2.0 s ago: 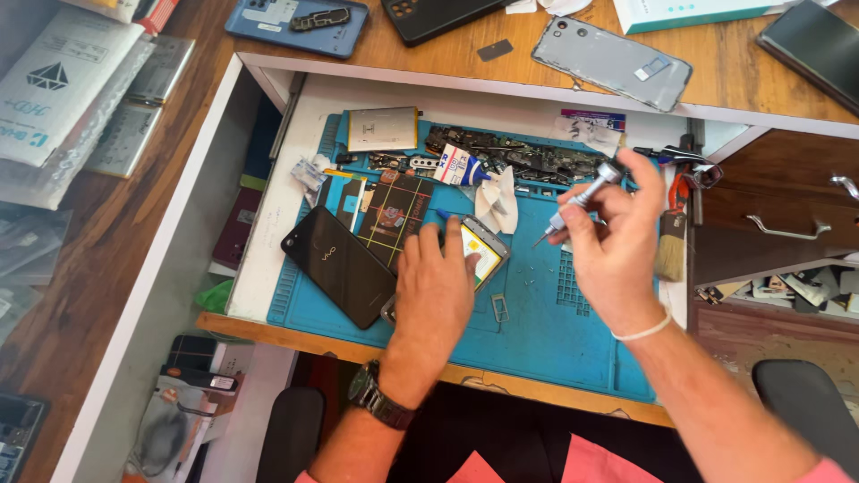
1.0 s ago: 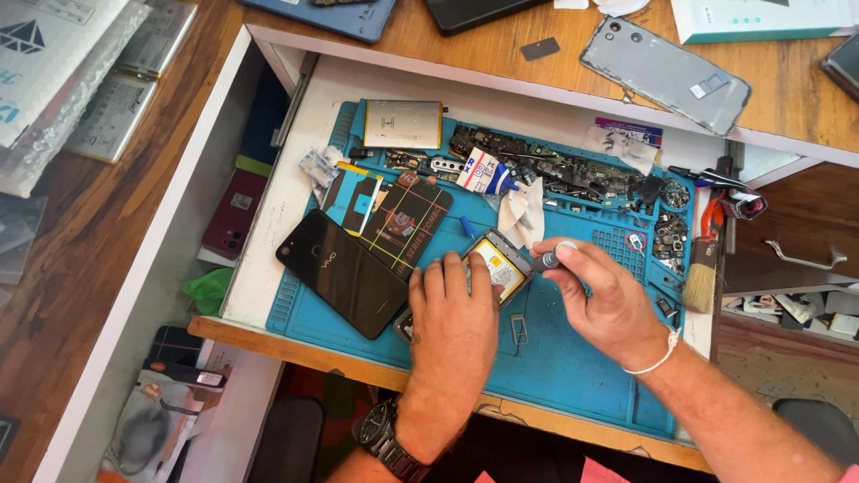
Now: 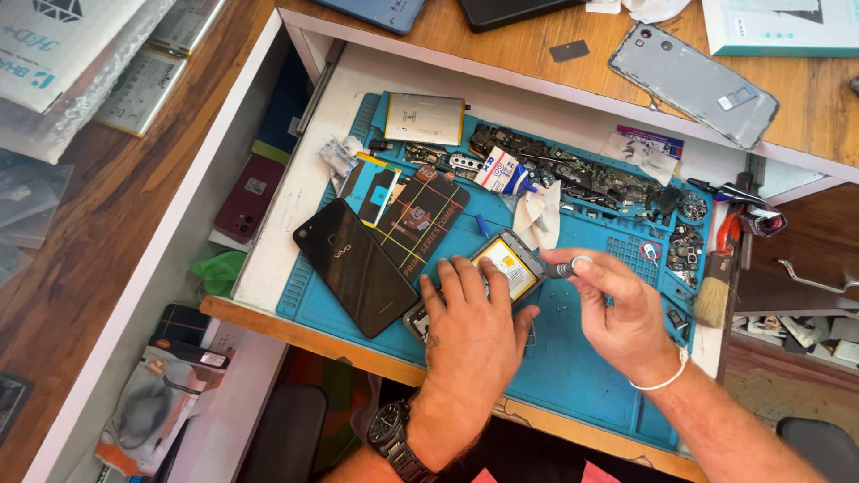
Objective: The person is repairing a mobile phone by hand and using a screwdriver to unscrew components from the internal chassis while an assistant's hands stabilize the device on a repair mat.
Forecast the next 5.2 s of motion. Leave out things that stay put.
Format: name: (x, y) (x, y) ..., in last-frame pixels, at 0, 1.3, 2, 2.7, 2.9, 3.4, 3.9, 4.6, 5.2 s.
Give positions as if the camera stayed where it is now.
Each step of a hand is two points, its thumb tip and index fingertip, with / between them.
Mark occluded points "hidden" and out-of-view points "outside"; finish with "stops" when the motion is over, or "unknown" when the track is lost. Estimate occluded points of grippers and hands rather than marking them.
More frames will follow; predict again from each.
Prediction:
opened phone chassis with yellow-edged battery: (475, 287) (473, 291) (472, 293) (465, 296) (469, 295) (460, 298) (466, 293) (469, 292) (464, 286)
left hand: (529, 307)/(479, 262) (526, 301)/(501, 265) (555, 283)/(547, 265) (533, 275)/(547, 267) (541, 280)/(549, 268) (539, 279)/(540, 271) (542, 281)/(540, 261) (508, 252)/(516, 234) (514, 298)/(507, 274)
right hand: (570, 274)/(578, 259) (564, 277)/(591, 252) (564, 275)/(587, 259) (540, 281)/(573, 262) (559, 280)/(581, 263) (545, 278)/(579, 255) (560, 273)/(570, 260) (576, 265)/(584, 241) (570, 272)/(578, 253)

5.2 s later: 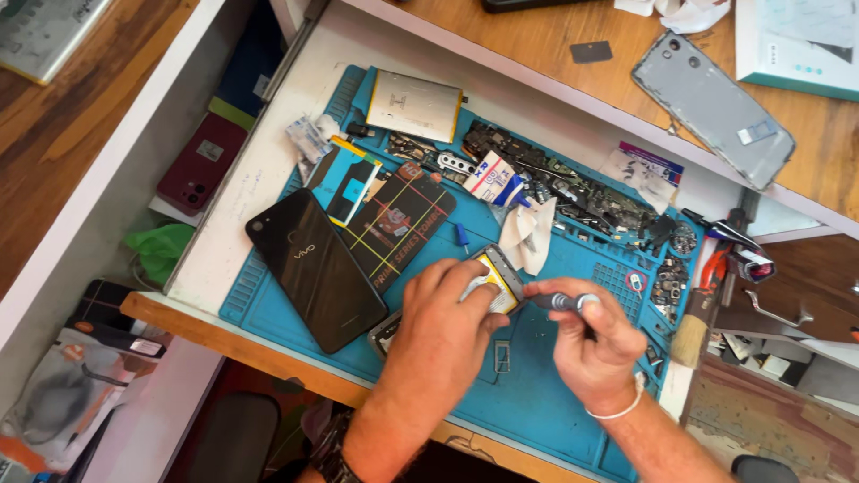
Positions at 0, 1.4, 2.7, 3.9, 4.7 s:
silver precision screwdriver: (558, 302) (596, 267) (578, 279) (561, 291) (584, 300)
left hand: (500, 324)/(496, 297) (487, 338)/(511, 304) (496, 345)/(521, 295) (488, 327)/(496, 303) (485, 332)/(502, 300)
right hand: (562, 300)/(580, 288) (581, 280)/(648, 232) (557, 291)/(625, 251) (569, 326)/(540, 295) (585, 337)/(559, 301)

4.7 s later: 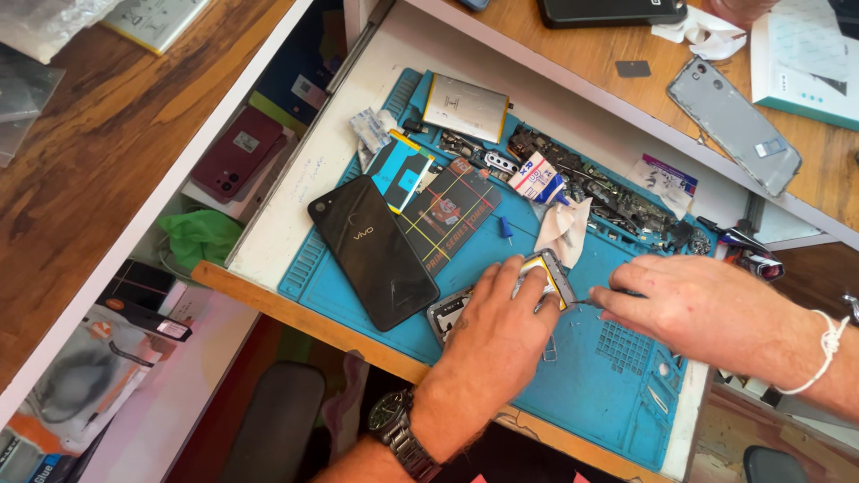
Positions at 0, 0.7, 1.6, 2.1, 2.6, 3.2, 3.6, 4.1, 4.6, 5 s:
silver precision screwdriver: (620, 298) (609, 305) stops
right hand: (621, 332)/(596, 299) (644, 332)/(592, 303) (614, 333)/(604, 300) (633, 331)/(606, 299) (615, 326)/(607, 296) (599, 328)/(581, 288) (600, 324)/(595, 300) (590, 315)/(611, 305) (601, 330)/(593, 305) (587, 322)/(602, 304)

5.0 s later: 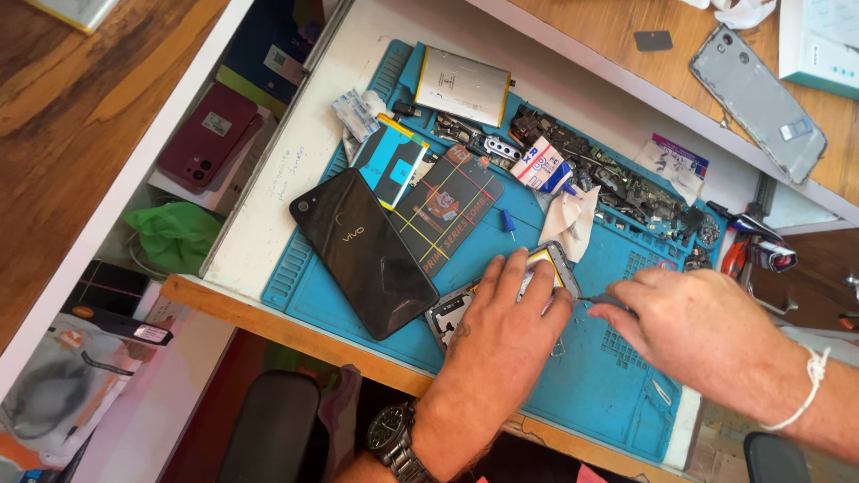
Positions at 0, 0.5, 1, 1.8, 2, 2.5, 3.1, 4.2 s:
silver precision screwdriver: (615, 301) (612, 301) (607, 297) (618, 298) (613, 302) (616, 304) (627, 312) (673, 291)
left hand: (547, 322)/(562, 287) (544, 325)/(562, 292) (544, 324)/(557, 289) (541, 324)/(552, 291) (544, 324)/(554, 291) (543, 326)/(556, 291) (533, 336)/(570, 311) (546, 331)/(585, 304)
right hand: (596, 322)/(611, 302) (608, 327)/(591, 292) (602, 323)/(594, 304) (614, 322)/(603, 285) (645, 325)/(605, 294) (616, 331)/(638, 312) (628, 328)/(632, 302) (649, 300)/(719, 269)

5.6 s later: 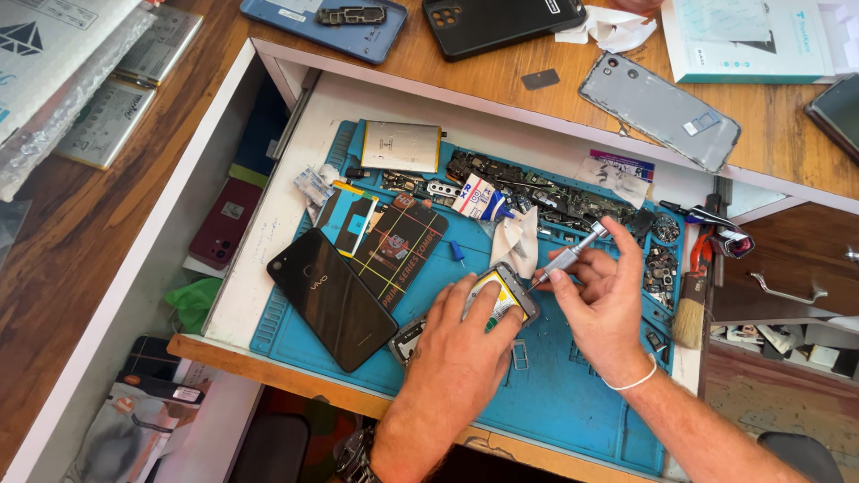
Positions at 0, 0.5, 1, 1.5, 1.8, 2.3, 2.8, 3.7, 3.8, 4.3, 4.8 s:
silver precision screwdriver: (570, 255) (566, 256) (567, 259) (548, 285) (541, 291) (548, 287) (539, 289) (545, 281) (544, 284) stops
right hand: (554, 276)/(602, 221) (553, 274)/(603, 218) (554, 279)/(605, 224) (543, 302)/(569, 273) (535, 302)/(555, 282) (537, 294)/(573, 270) (545, 299)/(554, 278) (544, 292)/(564, 265) (546, 297)/(565, 274) (537, 304)/(558, 275) (536, 299)/(560, 273)

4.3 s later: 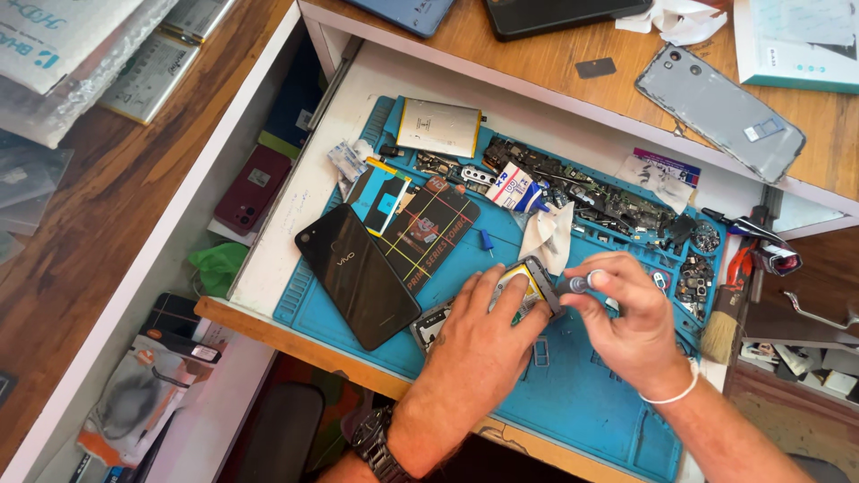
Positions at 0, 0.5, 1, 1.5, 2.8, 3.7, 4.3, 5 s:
silver precision screwdriver: (576, 284) (578, 286) (589, 276) (654, 257) (647, 278) (583, 239) (588, 238) (591, 239)
left hand: (527, 339)/(548, 303) (526, 339)/(547, 305) (526, 343)/(547, 308) (528, 343)/(552, 290) (525, 341)/(520, 279) stops
right hand: (567, 301)/(597, 273) (568, 295)/(601, 271) (561, 290)/(610, 258) (636, 275)/(705, 223) (633, 282)/(686, 235) (564, 250)/(609, 204) (565, 248)/(613, 207) (565, 249)/(618, 208)

